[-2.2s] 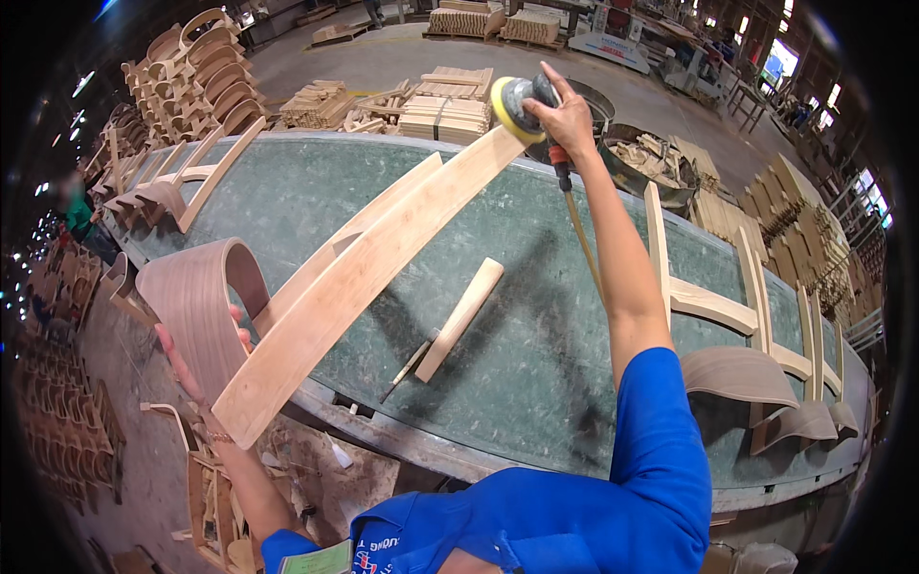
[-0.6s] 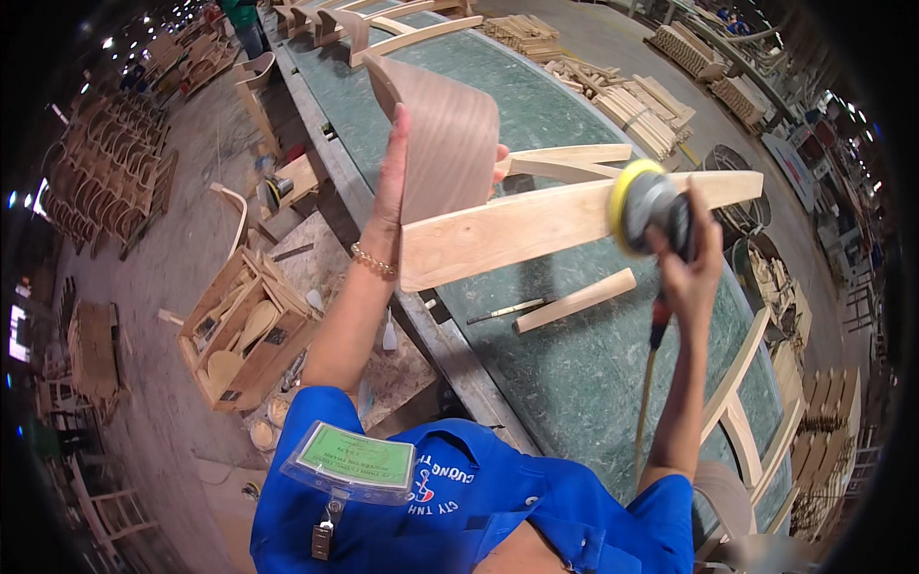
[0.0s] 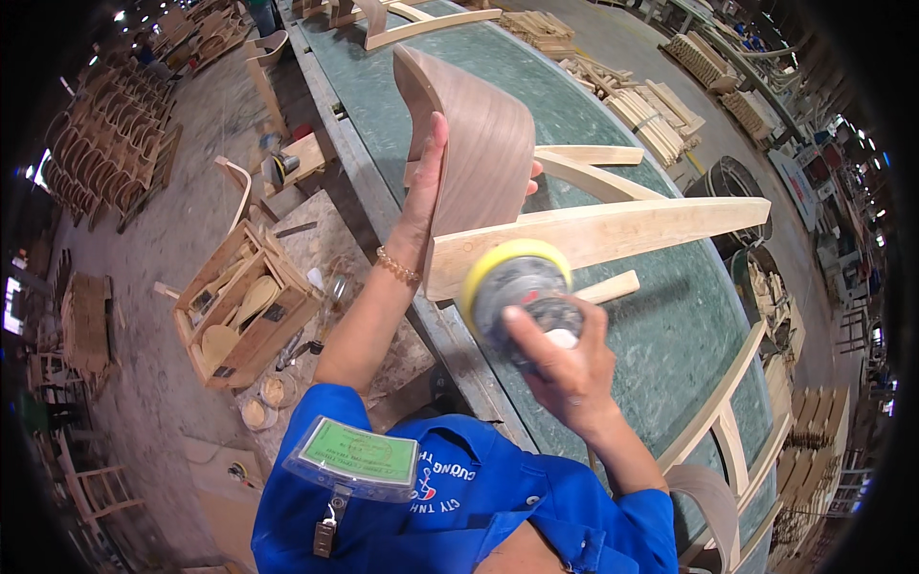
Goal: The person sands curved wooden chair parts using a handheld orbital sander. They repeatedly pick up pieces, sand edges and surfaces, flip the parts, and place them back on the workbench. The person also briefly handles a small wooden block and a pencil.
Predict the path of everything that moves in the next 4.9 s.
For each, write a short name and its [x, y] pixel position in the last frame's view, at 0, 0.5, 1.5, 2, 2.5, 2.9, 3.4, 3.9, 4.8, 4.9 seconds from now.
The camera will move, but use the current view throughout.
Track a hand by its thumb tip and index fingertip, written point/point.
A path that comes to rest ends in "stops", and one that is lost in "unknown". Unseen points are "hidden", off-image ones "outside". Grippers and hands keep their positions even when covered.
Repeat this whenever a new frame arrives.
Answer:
wooden chair frame with curved backrest: [485, 132] [490, 138] [444, 100] [481, 103] [536, 126] [608, 209] [625, 232] [691, 237] [542, 176] [576, 164]
orbital sander with yellow pad: [524, 304] [483, 304] [477, 198] [671, 207] [592, 409] [599, 417] [599, 417] [599, 417] [604, 413] [624, 396]
left hand: [432, 113]/[514, 138] [434, 119]/[525, 147] [488, 166]/[520, 148] [460, 117]/[543, 137] [561, 182]/[611, 185] [487, 187]/[551, 193] [445, 158]/[477, 151] outside [551, 124]/[577, 103] [583, 184]/[605, 137]
right hand: [527, 355]/[508, 318] [496, 364]/[459, 333] [516, 266]/[486, 184] [677, 249]/[725, 209] [593, 404]/[626, 383] [645, 388]/[665, 371] [652, 426]/[640, 404] [583, 346]/[568, 333] [600, 419]/[638, 397] [620, 402]/[655, 376]

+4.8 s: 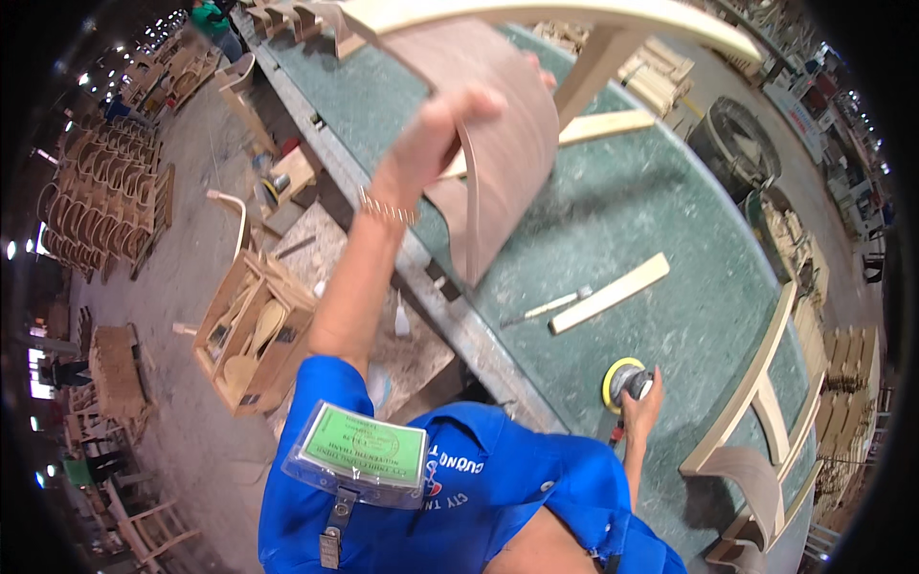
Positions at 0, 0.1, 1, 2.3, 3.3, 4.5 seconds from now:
wooden chair frame with curved backrest: [510, 158] [543, 137] [529, 171] [521, 148] [555, 204] [555, 209]
orbital sander with yellow pad: [629, 385] [646, 367] outside [543, 1] [495, 95] [531, 67]
left hand: [504, 102]/[535, 70] [551, 160]/[573, 101] [540, 215]/[573, 156] [529, 180]/[552, 131] [564, 242]/[597, 180] [575, 253]/[608, 182]
right hand: [627, 391]/[663, 363] [644, 372]/[677, 341] [531, 16]/outside [568, 48]/outside [576, 102]/outside [611, 102]/outside

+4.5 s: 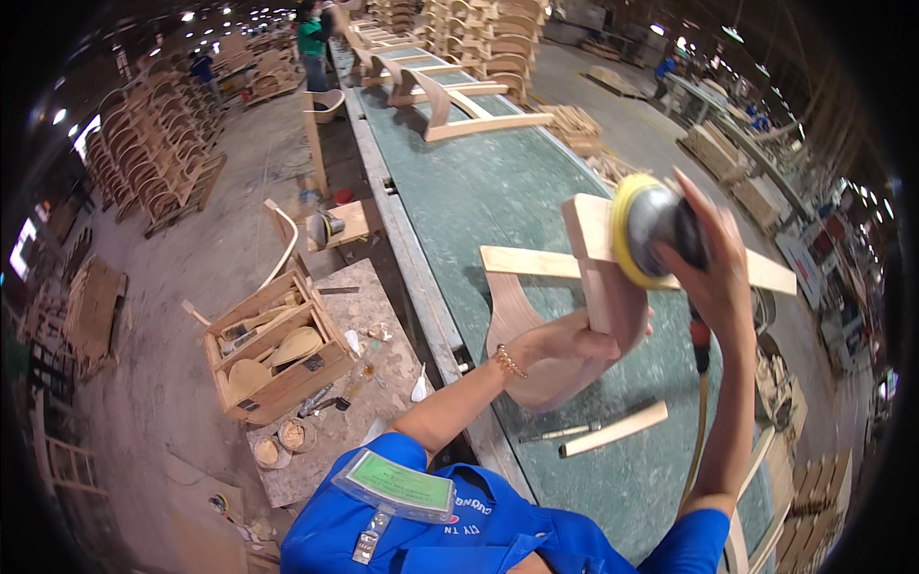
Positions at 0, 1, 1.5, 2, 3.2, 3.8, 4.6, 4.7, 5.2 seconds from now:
wooden chair frame with curved backrest: [610, 323] [762, 566] hidden hidden [499, 556] [489, 546] [507, 567] [503, 564] [496, 562]
orbital sander with yellow pad: [661, 232] [654, 497] [644, 532] [644, 532] hidden hidden [437, 539] [408, 530] [399, 517]
left hand: [621, 356]/[649, 311] [883, 325]/[871, 306] unknown
right hand: [671, 254]/[685, 181] [585, 471]/[567, 451] outside unknown

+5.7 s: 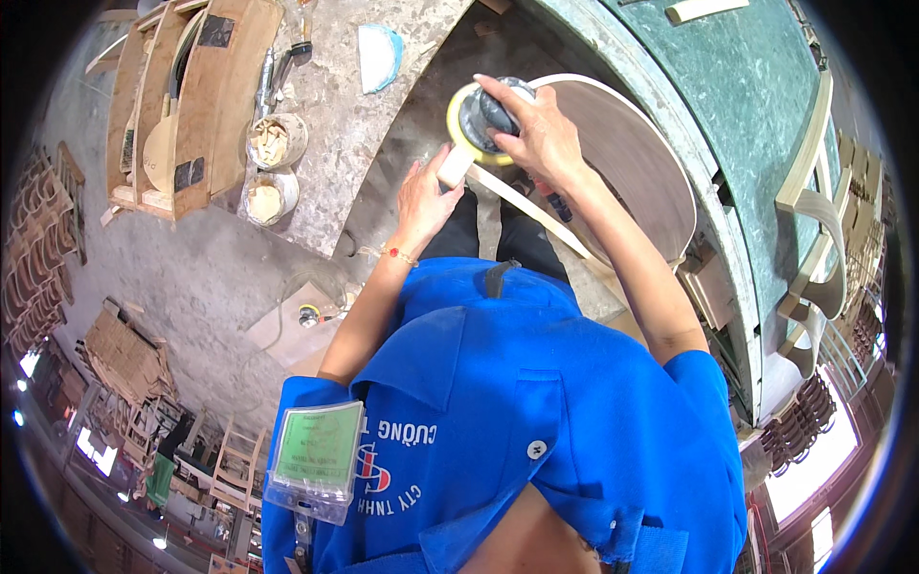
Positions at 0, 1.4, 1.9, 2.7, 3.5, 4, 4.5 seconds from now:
wooden chair frame with curved backrest: [639, 151] [643, 156] [585, 141] [627, 151] [613, 141] stops
orbital sander with yellow pad: [491, 118] [500, 112] [502, 108] [525, 97] [741, 139] [748, 143] [748, 143]
tapered wooden block: [707, 7] [707, 7] [707, 7] [707, 7] [707, 7] [759, 47] [815, 223]
thin pencil-like chisel: outside outside outside outside outside [678, 2] outside
left hand: [462, 182]/[448, 144] [462, 184]/[448, 142] [459, 181]/[448, 142] [452, 182]/[440, 144] [550, 58]/[536, 55] outside outside
right hand: [502, 135]/[484, 80] [508, 128]/[488, 74] [497, 105]/[444, 77] [518, 141]/[517, 89] [732, 140]/[764, 128] [706, 28]/[710, 34] [770, 251]/[764, 206]

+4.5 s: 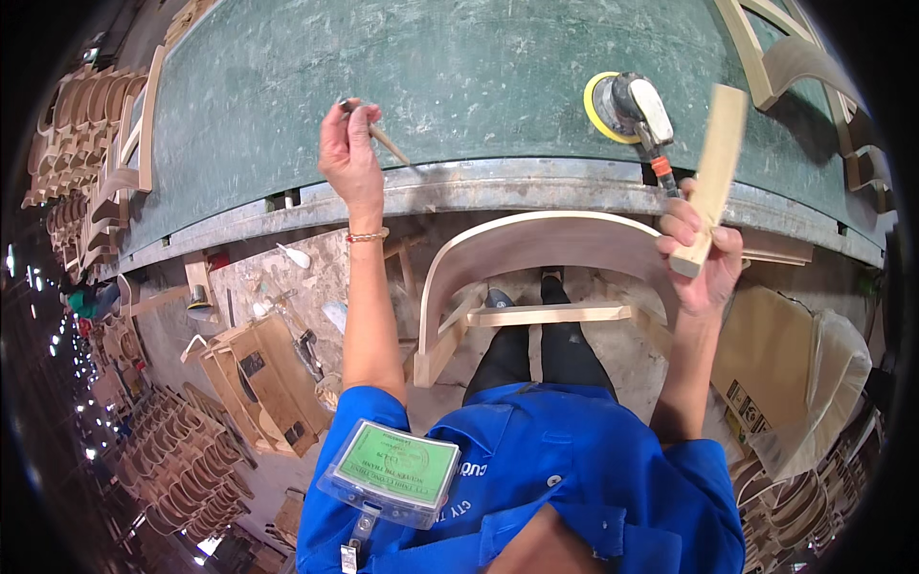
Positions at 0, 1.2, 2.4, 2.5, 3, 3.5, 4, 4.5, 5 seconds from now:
tapered wooden block: [712, 175] [688, 345] [608, 362] [598, 355] [542, 330] [475, 317] [453, 307] [398, 413] [690, 347]
thin pencil-like chisel: [382, 138] [372, 322] [402, 315] [404, 316] [400, 315] [404, 319] [294, 376] [252, 445] [506, 338]
left hand: [359, 115]/[356, 105] [400, 336]/[406, 320] [417, 335]/[427, 323] [418, 337]/[428, 325] [417, 336]/[426, 325] [418, 340]/[426, 328] [317, 375]/[313, 358] [268, 445]/[248, 438] [528, 348]/[521, 311]
right hand: [718, 239]/[681, 182] [604, 413]/[646, 325] [542, 460]/[573, 389] [538, 463]/[569, 385] [478, 399]/[469, 323] [468, 402]/[433, 328] [458, 379]/[458, 339] [427, 416]/[412, 393] [656, 402]/[683, 369]

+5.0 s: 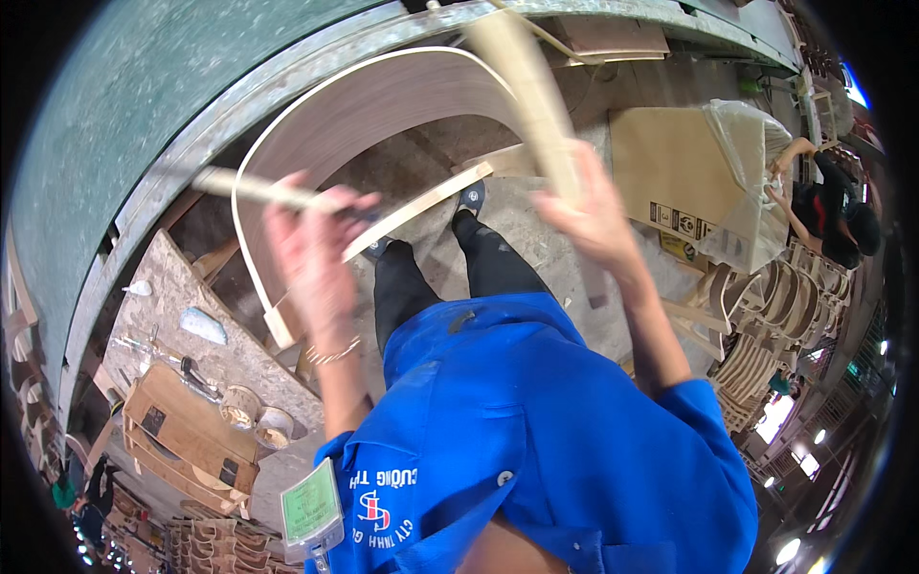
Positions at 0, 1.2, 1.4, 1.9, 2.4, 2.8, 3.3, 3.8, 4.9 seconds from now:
wooden chair frame with curved backrest: [352, 108] [352, 108] [352, 108] [352, 108] [352, 108] [352, 108] [352, 108] [352, 108] [414, 134]
tapered wooden block: [546, 129] [738, 123] [735, 122] [717, 100] [681, 68] [675, 66] [516, 229] outside outside
thin pencil-like chisel: [258, 189] [582, 65] [574, 65] [576, 66] [575, 74] [566, 75] [350, 14] [198, 30] [251, 6]
left hand: [317, 206]/[298, 175] [545, 116]/[537, 100] [543, 115]/[535, 101] [546, 118]/[538, 102] [543, 120]/[536, 105] [501, 155]/[475, 125] [303, 271]/[284, 248] [272, 0]/[254, 9] [312, 383]/[327, 344]
right hand: [535, 199]/[547, 147] [719, 175]/[721, 139] [714, 171]/[716, 135] [709, 152]/[711, 99] [702, 112]/[684, 49] [666, 124]/[659, 84] [552, 250]/[539, 214] outside [704, 159]/[668, 156]

